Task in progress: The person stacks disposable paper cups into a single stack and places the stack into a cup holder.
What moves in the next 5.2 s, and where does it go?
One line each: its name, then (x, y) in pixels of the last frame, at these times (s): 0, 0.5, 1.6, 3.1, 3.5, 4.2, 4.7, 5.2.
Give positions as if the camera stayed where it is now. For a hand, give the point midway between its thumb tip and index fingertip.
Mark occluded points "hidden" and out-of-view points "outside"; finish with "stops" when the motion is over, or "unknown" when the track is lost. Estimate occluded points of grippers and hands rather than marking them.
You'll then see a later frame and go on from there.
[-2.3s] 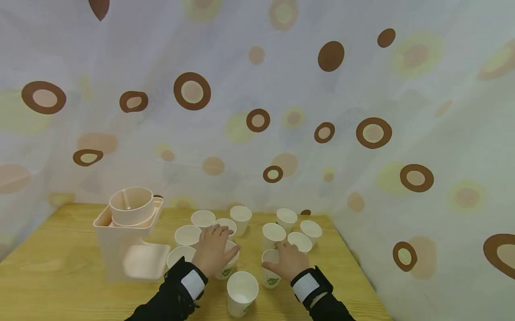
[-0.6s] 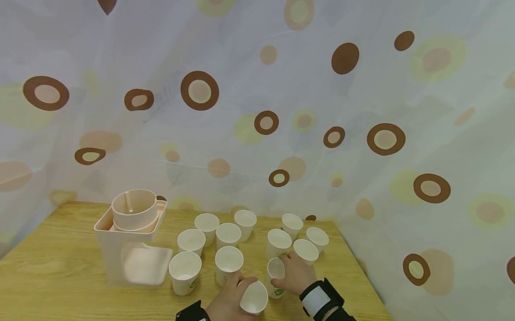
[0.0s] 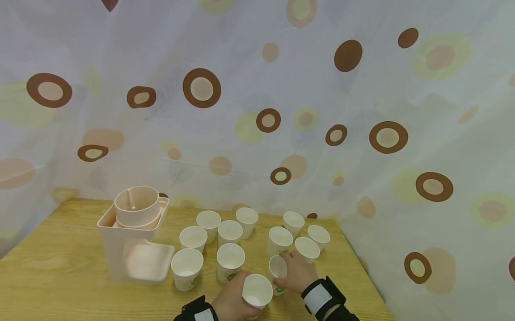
white paper cup: (257, 294) (258, 294) (260, 293) (257, 301) (256, 304) stops
white paper cup: (278, 274) (283, 268) (277, 261) (264, 273) (261, 281) (259, 283) stops
right hand: (282, 264) (288, 258) (282, 252) (268, 264) (264, 272) (261, 279) stops

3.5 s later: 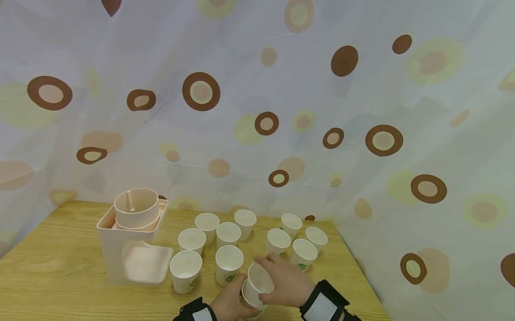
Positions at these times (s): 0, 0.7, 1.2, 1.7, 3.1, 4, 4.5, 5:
white paper cup: (260, 282) (258, 284) (257, 284) (257, 285) (255, 288) (258, 293) stops
left hand: (263, 289) (264, 289) (264, 289) (264, 289) (264, 289) (264, 289) (270, 276) (267, 282)
right hand: (262, 273) (260, 280) (259, 282) (260, 283) (257, 287) (248, 258) (234, 259) (235, 257)

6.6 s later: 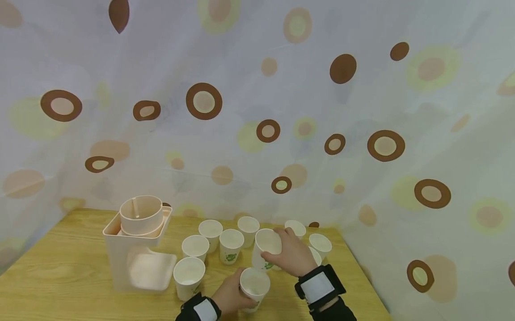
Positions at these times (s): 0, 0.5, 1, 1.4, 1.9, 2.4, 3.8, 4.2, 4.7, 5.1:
white paper cup: (266, 249) (266, 248) (266, 249) (265, 250) (264, 251) (263, 252) (258, 259) stops
right hand: (273, 239) (273, 238) (273, 240) (271, 240) (270, 241) (268, 242) (265, 250) (265, 251) stops

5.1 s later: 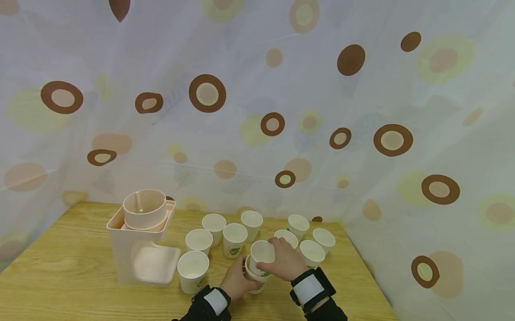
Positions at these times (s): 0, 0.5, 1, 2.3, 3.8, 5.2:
right hand: (268, 250) (267, 251) (267, 253) (265, 256) (286, 235) (284, 236)

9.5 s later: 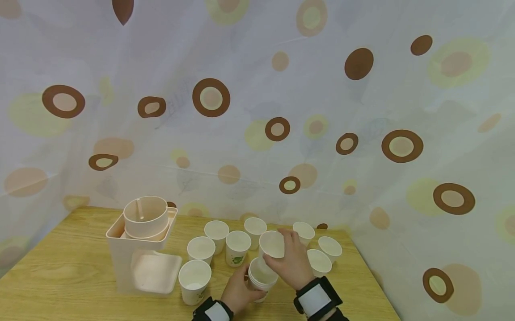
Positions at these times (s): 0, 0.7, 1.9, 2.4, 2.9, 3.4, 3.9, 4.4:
white paper cup: (271, 251) (268, 255) (266, 261) (264, 263) (264, 265) (263, 267) stops
right hand: (277, 239) (273, 244) (271, 251) (269, 255) (269, 258) (268, 260) (270, 261) (315, 251)

